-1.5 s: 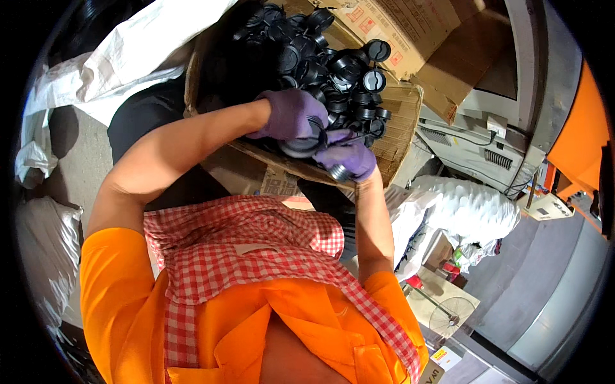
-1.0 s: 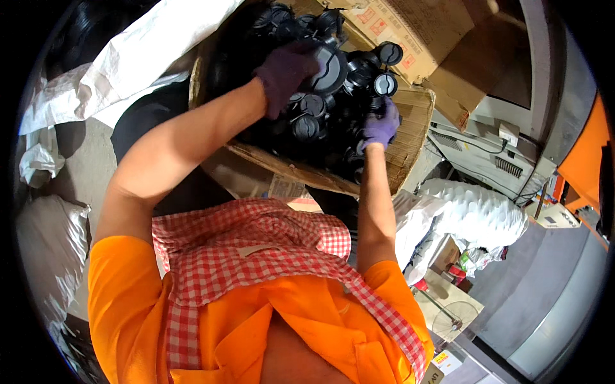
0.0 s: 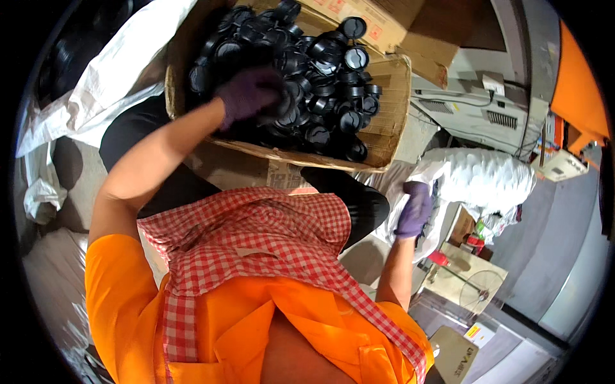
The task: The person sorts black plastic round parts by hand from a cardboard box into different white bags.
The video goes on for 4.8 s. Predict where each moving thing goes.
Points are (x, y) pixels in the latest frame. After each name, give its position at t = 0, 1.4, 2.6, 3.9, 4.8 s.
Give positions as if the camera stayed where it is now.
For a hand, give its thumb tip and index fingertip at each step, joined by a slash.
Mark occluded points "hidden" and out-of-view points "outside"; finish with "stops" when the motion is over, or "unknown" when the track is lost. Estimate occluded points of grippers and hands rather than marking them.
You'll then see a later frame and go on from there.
black round plastic cap: hidden hidden hidden (275, 123) (270, 88)
right hand: (417, 186)/(407, 186) (342, 123)/(343, 118) (356, 106)/(364, 107) (303, 106)/(303, 96) (293, 118)/(299, 103)

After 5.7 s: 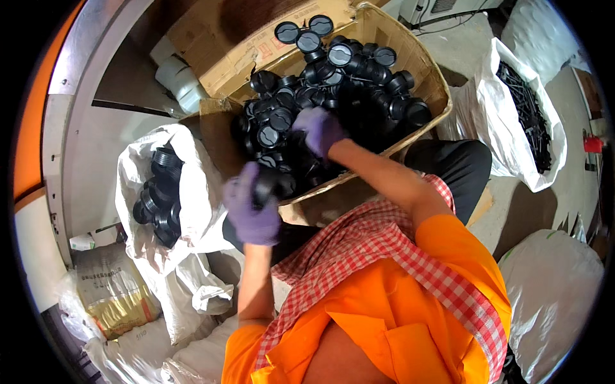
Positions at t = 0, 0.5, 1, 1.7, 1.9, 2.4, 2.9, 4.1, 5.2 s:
black round plastic cap: (271, 185) (167, 193) (167, 193) (167, 193) (167, 193) (167, 193) (167, 193) hidden hidden
black round plastic cap: hidden hidden hidden (289, 184) (291, 199) (302, 225) (279, 195) (167, 204) hidden
black round plastic cap: hidden hidden hidden hidden hidden hidden hidden (284, 188) (155, 211)
left hand: (259, 195)/(245, 168) (255, 178)/(248, 162) (291, 173)/(287, 163) (273, 173)/(289, 167) (281, 193)/(302, 184) (296, 228)/(301, 201) (270, 203)/(259, 178) (280, 197)/(276, 180) (143, 214)/(127, 207)
right hand: (301, 128)/(298, 125) (320, 124)/(322, 122) (318, 116)/(322, 116) (316, 160)/(309, 147) (312, 179)/(295, 156) (320, 232)/(323, 225) (297, 143)/(292, 137) (297, 205)/(302, 193) (503, 66)/(514, 62)

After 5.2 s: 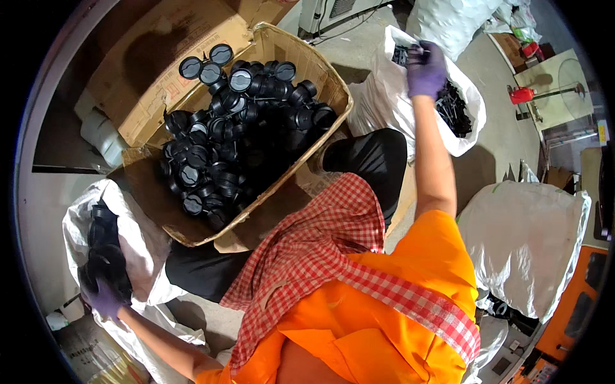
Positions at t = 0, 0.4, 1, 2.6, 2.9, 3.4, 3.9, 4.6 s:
black round plastic cap: hidden hidden hidden (183, 237) (94, 275) hidden hidden hidden
black round plastic cap: hidden hidden hidden hidden hidden (202, 195) (174, 228) (94, 257)
left hand: (96, 270)/(81, 266) (95, 288)/(78, 270) (224, 215)/(222, 201) (179, 246)/(168, 231) (101, 270)/(79, 271) (199, 204)/(187, 192) (199, 228)/(186, 211) (103, 265)/(79, 264)
right hand: (402, 52)/(413, 45) (436, 53)/(434, 40) (282, 161)/(278, 155) (221, 164)/(211, 155) (237, 170)/(237, 159) (231, 191)/(225, 187) (220, 230)/(222, 233) (291, 148)/(287, 139)

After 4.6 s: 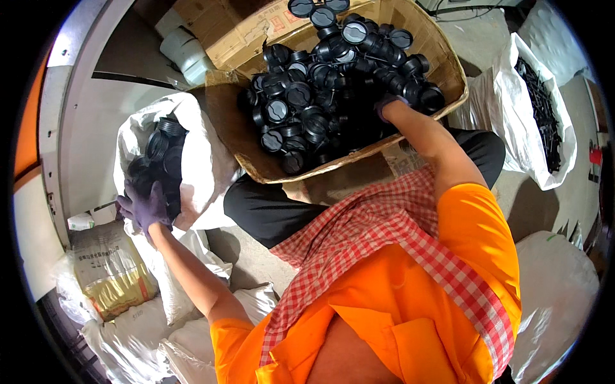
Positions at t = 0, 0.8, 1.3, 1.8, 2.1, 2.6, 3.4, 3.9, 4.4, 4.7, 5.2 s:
black round plastic cap: hidden (316, 136) (314, 183) (308, 189) (222, 181) (158, 178) hidden hidden hidden hidden hidden
left hand: (153, 189)/(124, 184) (320, 146)/(323, 135) (311, 190)/(314, 164) (318, 205)/(315, 178) (223, 190)/(206, 168) (162, 188)/(137, 177) (203, 209)/(199, 196) (302, 163)/(304, 151) (272, 114)/(271, 107) (279, 100)/(277, 94) (307, 124)/(307, 110)
right hand: (382, 116)/(379, 106) (338, 159)/(331, 149) (341, 190)/(336, 179) (304, 176)/(297, 169) (314, 130)/(307, 122) (291, 116)/(283, 109) (174, 163)/(164, 155) (528, 98)/(553, 84) (338, 98)/(334, 76) (305, 97)/(310, 82) (331, 122)/(326, 98)

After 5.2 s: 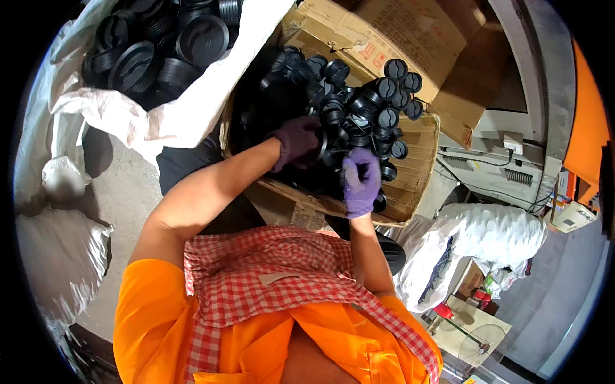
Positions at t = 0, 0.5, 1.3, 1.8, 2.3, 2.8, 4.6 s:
black round plastic cap: (315, 144) (322, 174) (336, 165) (212, 33) (212, 33) (212, 33) hidden
black round plastic cap: hidden hidden hidden hidden (324, 157) (318, 176) hidden
left hand: (319, 145)/(323, 132) (325, 177)/(337, 169) (323, 160)/(338, 139) (205, 16)/outside (314, 151)/(325, 134) (317, 171)/(325, 160) (257, 45)/outside
right hand: (339, 167)/(354, 148) (322, 194)/(328, 172) (344, 137)/(346, 124) (342, 138)/(351, 128) (349, 168)/(345, 155) (338, 203)/(339, 163) (351, 130)/(355, 109)

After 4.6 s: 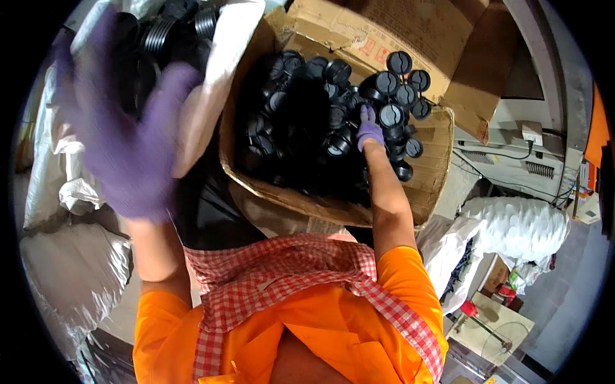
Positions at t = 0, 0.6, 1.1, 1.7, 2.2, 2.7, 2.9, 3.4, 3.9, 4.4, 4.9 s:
black round plastic cap: hidden hidden hidden hidden hidden hidden hidden hidden (315, 179) (319, 214) (320, 207)
left hand: (201, 80)/(162, 16) (308, 162)/(314, 145) (308, 171)/(318, 153) (312, 166)/(317, 149) (302, 157)/(304, 140) (310, 154)/(312, 143) (308, 150)/(309, 140) (337, 159)/(336, 148) (317, 177)/(334, 166) (319, 216)/(334, 204) (326, 210)/(348, 200)
right hand: (360, 130)/(363, 108) (387, 156)/(390, 150) (381, 168)/(389, 150) (339, 169)/(335, 161) (387, 154)/(386, 149) (364, 146)/(365, 138) (337, 164)/(334, 154) (342, 164)/(346, 145) (346, 196)/(356, 167) (337, 239)/(333, 236) (336, 197)/(347, 188)

